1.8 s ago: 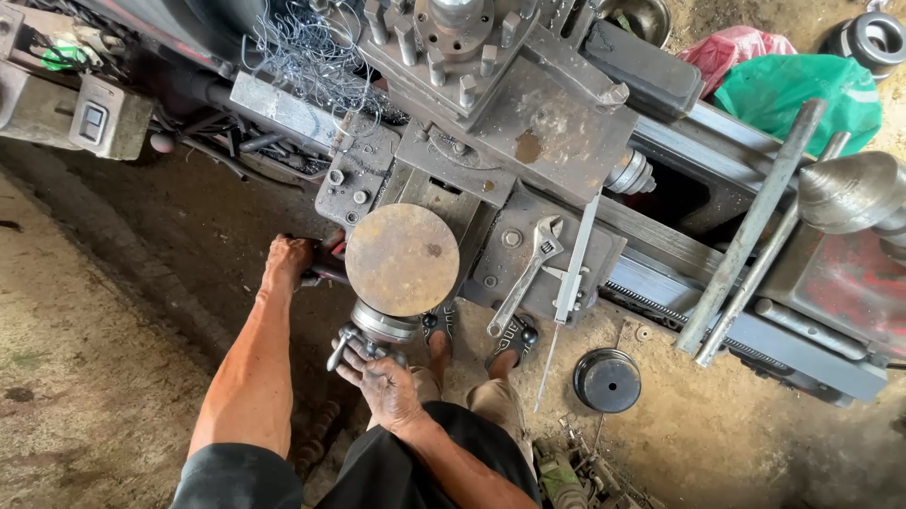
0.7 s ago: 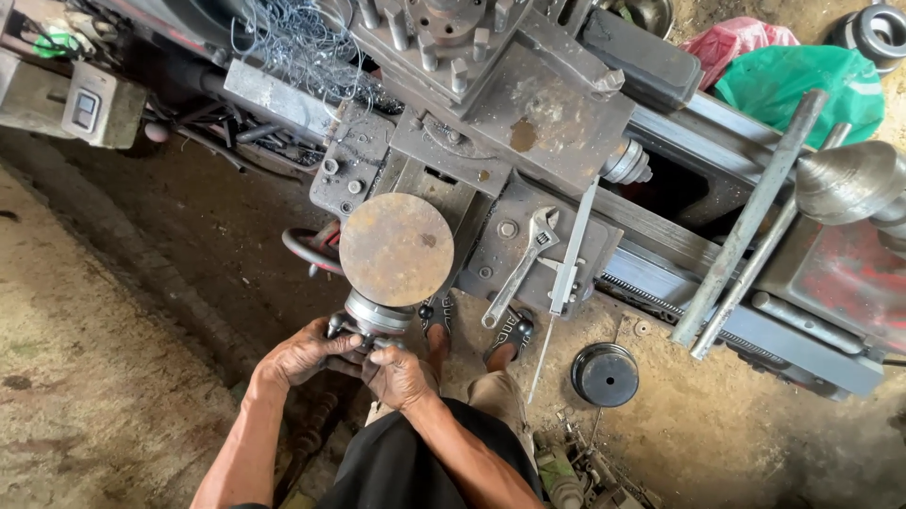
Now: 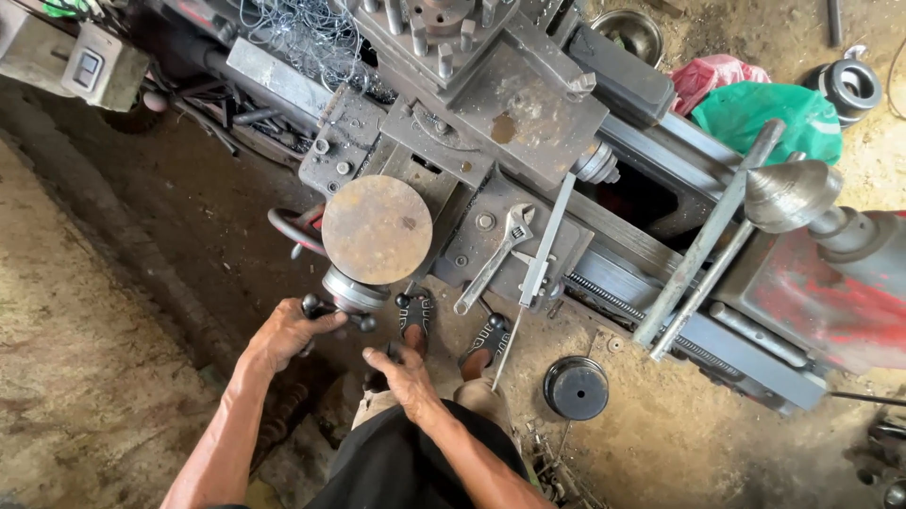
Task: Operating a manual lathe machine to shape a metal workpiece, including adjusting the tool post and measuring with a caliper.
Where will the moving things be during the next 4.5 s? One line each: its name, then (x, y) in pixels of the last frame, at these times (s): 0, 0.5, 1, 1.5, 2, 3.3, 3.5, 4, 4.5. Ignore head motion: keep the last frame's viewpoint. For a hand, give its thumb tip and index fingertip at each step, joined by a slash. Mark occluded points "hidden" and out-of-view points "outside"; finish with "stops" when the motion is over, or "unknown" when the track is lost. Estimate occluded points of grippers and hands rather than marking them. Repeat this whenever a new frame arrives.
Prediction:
left hand: (348, 317)/(337, 334) (349, 318)/(341, 331) (349, 318)/(330, 328) (348, 318)/(329, 329) (352, 320)/(330, 310) (355, 335)/(320, 306) (356, 335)/(319, 307) (368, 332)/(319, 309) (368, 328)/(323, 310)
right hand: (366, 350)/(364, 352) (380, 372)/(387, 384) (384, 377)/(389, 387) (386, 384)/(393, 393) (398, 389)/(405, 400) (464, 380)/(472, 347) (467, 390)/(463, 358) (445, 385)/(431, 372) (431, 383)/(420, 376)

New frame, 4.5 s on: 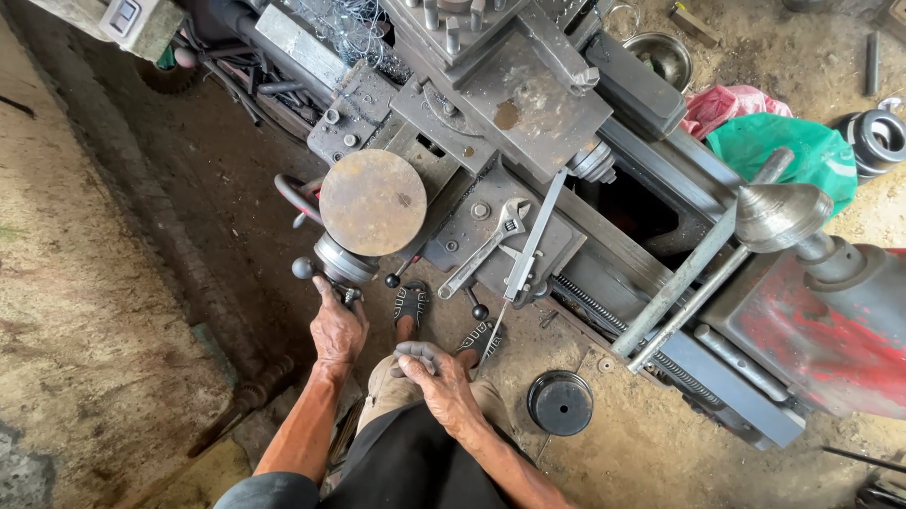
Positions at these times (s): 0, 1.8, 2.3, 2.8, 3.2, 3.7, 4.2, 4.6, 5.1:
left hand: (355, 302)/(313, 276) (346, 300)/(348, 308) (288, 260)/(285, 273) (294, 206)/(303, 201) (293, 181)/(288, 184) (289, 183)/(291, 189) (279, 205)/(288, 197) (282, 194)/(291, 198) (292, 181)/(296, 191)
right hand: (403, 357)/(394, 350) (372, 320)/(372, 316) (341, 293)/(349, 287) (323, 299)/(323, 291) (305, 277)/(325, 269) (322, 269)/(321, 269) (312, 257)/(312, 275) (297, 251)/(300, 268) (292, 250)/(293, 266)

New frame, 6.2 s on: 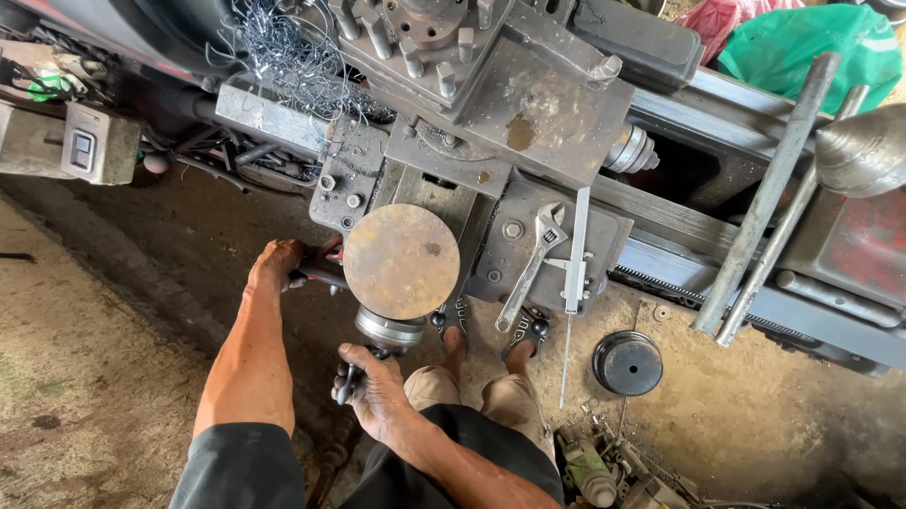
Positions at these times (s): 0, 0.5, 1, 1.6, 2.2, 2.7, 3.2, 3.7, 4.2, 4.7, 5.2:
left hand: (295, 268)/(307, 270) (299, 258)/(308, 267) (300, 254)/(308, 263) (290, 276)/(305, 270) (290, 280)/(307, 264) (296, 267)/(310, 267) (292, 276)/(307, 268) (298, 262)/(311, 265) (291, 278)/(308, 265) (292, 278)/(310, 267) (334, 267)/(303, 255)
right hand: (341, 349)/(349, 356) (351, 358)/(365, 366) (365, 365)/(363, 363) (379, 364)/(360, 364) (398, 366)/(366, 369) (408, 367)/(368, 374) (370, 360)/(381, 367) (380, 365)/(383, 366) (386, 370)/(376, 359) (384, 373)/(378, 364) (378, 373)/(388, 367)

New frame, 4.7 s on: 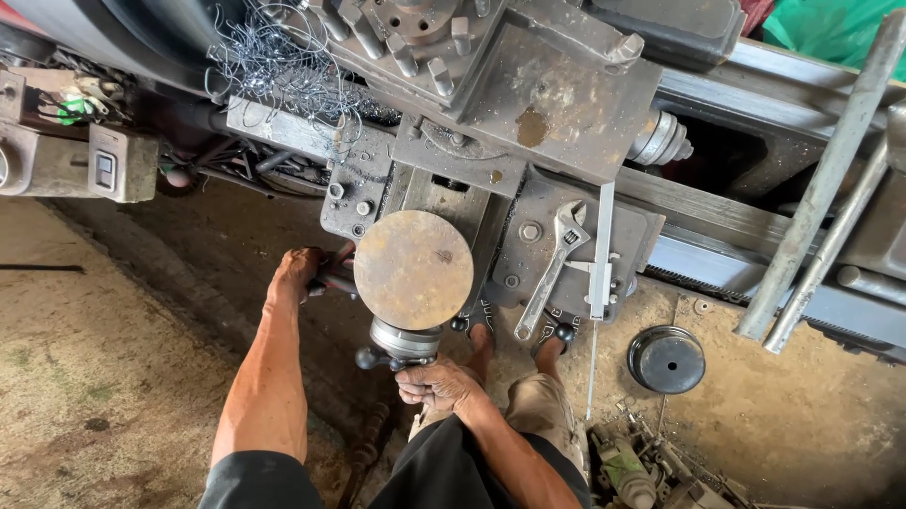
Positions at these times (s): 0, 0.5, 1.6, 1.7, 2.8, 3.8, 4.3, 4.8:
left hand: (312, 283)/(329, 271) (348, 272)/(320, 261) (331, 285)/(333, 265) (329, 294)/(330, 265) (325, 282)/(336, 267) (321, 293)/(331, 269) stops
right hand: (400, 380)/(394, 371) (394, 380)/(404, 374) (398, 378)/(397, 377) (405, 383)/(399, 385) (412, 357)/(350, 362) (445, 358)/(360, 354) (438, 362)/(373, 348) (430, 366)/(379, 348)

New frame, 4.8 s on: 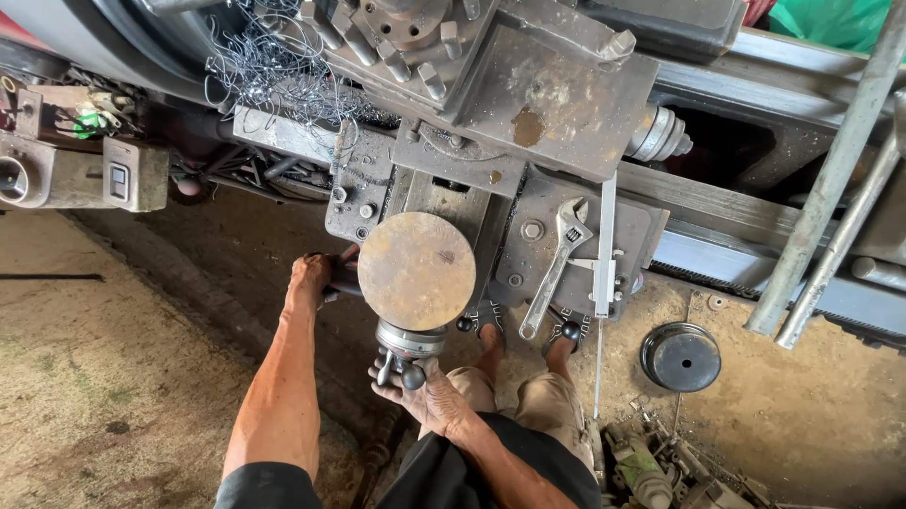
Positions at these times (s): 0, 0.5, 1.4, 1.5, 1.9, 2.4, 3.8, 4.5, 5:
left hand: (326, 291)/(339, 270) (328, 296)/(341, 269) (330, 296)/(339, 267) (330, 295)/(340, 268) (331, 296)/(336, 273) (331, 294)/(339, 268) (327, 286)/(336, 274) (323, 273)/(332, 276) (328, 263)/(331, 269)
right hand: (434, 364)/(384, 348) (422, 367)/(393, 352) (399, 371)/(428, 349) (400, 372)/(430, 351) (403, 379)/(438, 349) (411, 380)/(433, 357) (373, 409)/(425, 356) (365, 355)/(384, 356) (352, 358)/(373, 371)

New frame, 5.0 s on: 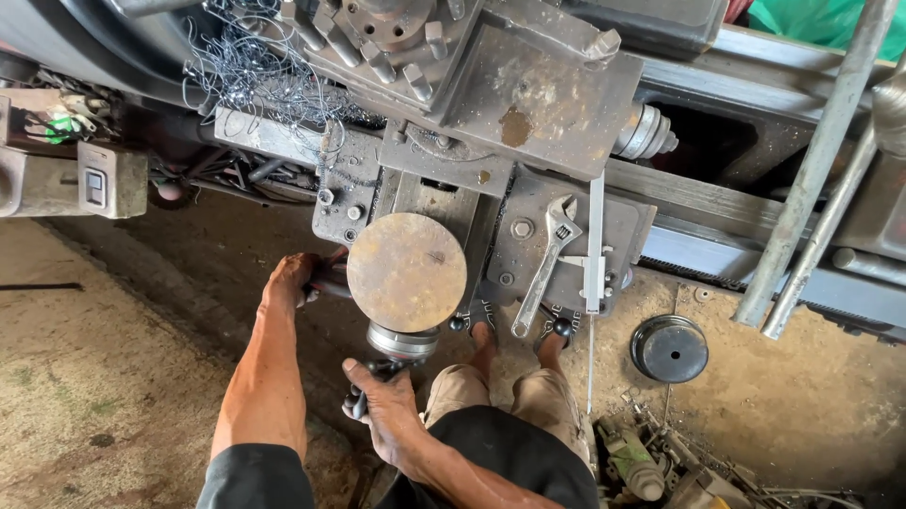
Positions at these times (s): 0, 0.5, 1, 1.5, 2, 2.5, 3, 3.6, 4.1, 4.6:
left hand: (319, 268)/(323, 273) (319, 269)/(324, 273) (324, 260)/(324, 271) (322, 261)/(323, 270) (322, 259)/(322, 270) (308, 291)/(323, 274) (309, 292)/(323, 274) (312, 280)/(326, 278) (320, 265)/(326, 271) (320, 265)/(326, 271)
right hand: (347, 365)/(369, 377) (346, 382)/(378, 387) (362, 396)/(395, 398) (374, 400)/(386, 391) (387, 404)/(380, 385) (401, 405)/(384, 386) (407, 405)/(377, 388) (412, 403)/(374, 390) stops

